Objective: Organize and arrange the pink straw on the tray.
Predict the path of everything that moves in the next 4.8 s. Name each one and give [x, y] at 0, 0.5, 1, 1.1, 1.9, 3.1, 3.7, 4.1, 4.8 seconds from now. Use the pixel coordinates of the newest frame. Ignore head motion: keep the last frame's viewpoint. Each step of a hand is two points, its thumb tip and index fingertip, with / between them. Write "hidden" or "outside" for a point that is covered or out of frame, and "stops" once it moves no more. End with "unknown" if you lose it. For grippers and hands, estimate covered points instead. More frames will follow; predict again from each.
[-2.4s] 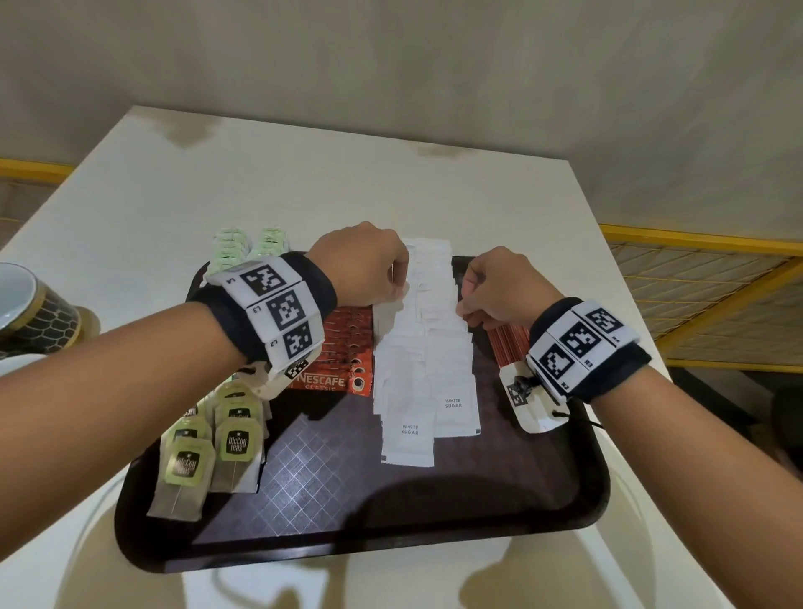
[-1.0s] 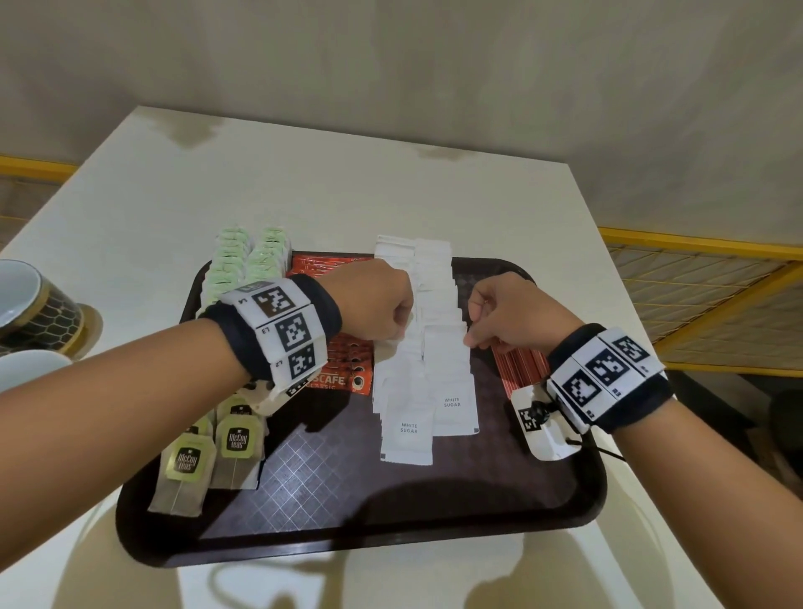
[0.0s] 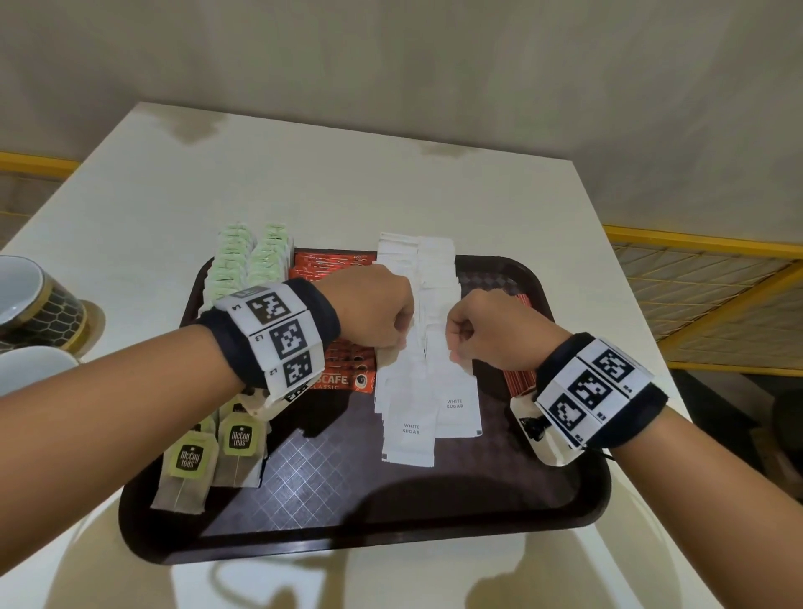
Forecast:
left hand: [411, 338]/[400, 337] [412, 342]/[404, 342] [406, 328]/[401, 330] [405, 329]/[402, 330] [389, 387]/[363, 404] [369, 414]/[372, 424] [75, 385]/[131, 394] [165, 607]/[214, 514] outside/[184, 516]
right hand: [463, 350]/[459, 357] [453, 331]/[454, 334] [463, 341]/[477, 346] [458, 343]/[468, 347] [466, 397]/[480, 414] [471, 401]/[480, 398] [304, 425]/[314, 407] [230, 454]/[246, 418] [161, 467]/[193, 408]

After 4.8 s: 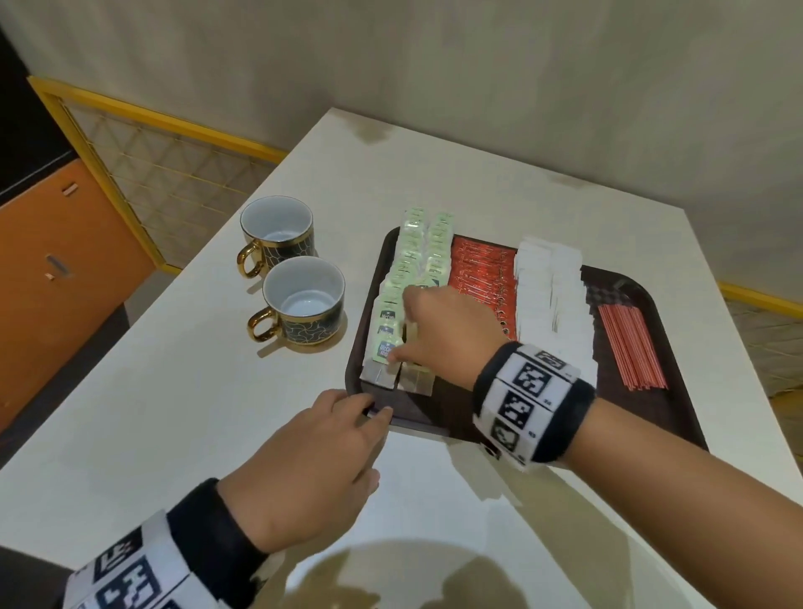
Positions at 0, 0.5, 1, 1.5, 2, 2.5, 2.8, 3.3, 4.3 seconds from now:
left hand: [387, 457]/[400, 388] [400, 312]/[415, 278] [413, 278]/[422, 280] [417, 280]/[429, 248] [380, 351]/[421, 303] [403, 291]/[403, 279] [398, 275]/[393, 259] [455, 511]/[438, 437] [460, 439]/[480, 407]
right hand: [383, 354]/[409, 320] [419, 319]/[439, 321] [468, 280]/[450, 271] [464, 285]/[449, 273] [462, 294]/[444, 277] [495, 300]/[475, 276] [516, 284]/[492, 264] [580, 424]/[592, 441] [570, 461]/[563, 424]

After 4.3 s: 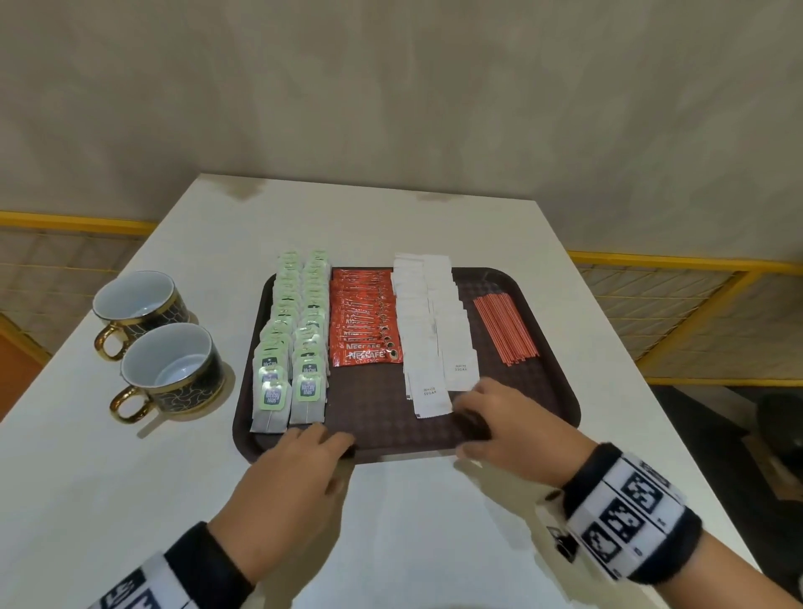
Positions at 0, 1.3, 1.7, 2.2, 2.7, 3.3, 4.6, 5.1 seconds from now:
dark brown plastic tray: [400, 358] [400, 358] [400, 358] [408, 359] [431, 304] stops
left hand: [351, 457]/[368, 422] [327, 445]/[340, 436] [324, 448]/[334, 426] [332, 451]/[338, 439] [358, 372]/[368, 371] [359, 370]/[366, 369] [297, 394]/[309, 372] [75, 356]/[52, 324]
right hand: [454, 445]/[447, 414] [386, 262]/[393, 261] [475, 398]/[480, 367] [514, 441]/[502, 427] [533, 364]/[521, 361] [479, 330]/[475, 327] [403, 295]/[397, 287] [116, 463]/[127, 405]

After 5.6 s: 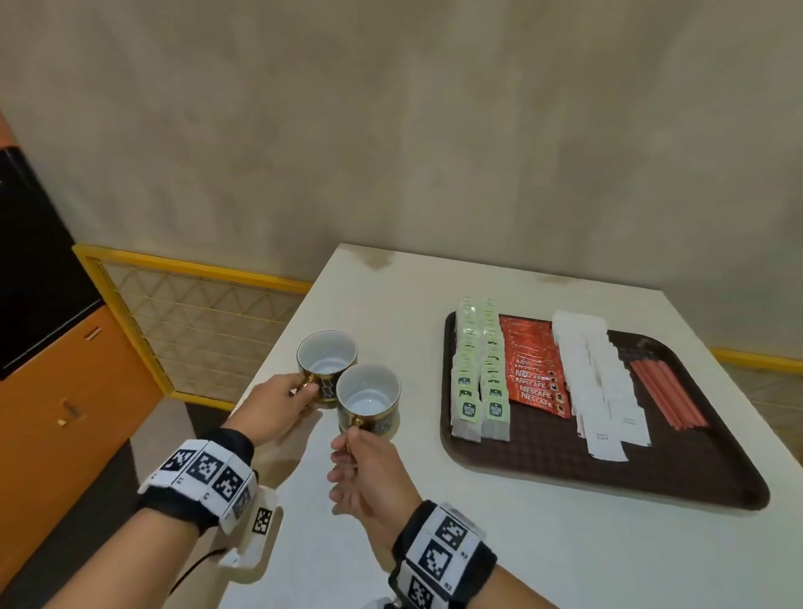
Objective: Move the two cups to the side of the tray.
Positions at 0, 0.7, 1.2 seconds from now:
black and gold honeycomb cup: [327, 364] [356, 328] [357, 330]
black and gold patterned cup: [369, 399] [419, 330] [418, 336]
left hand: [314, 383]/[316, 399] [354, 346]/[364, 359] [355, 348]/[362, 360]
right hand: [350, 437]/[335, 451] [411, 356]/[401, 358] [411, 364]/[401, 369]

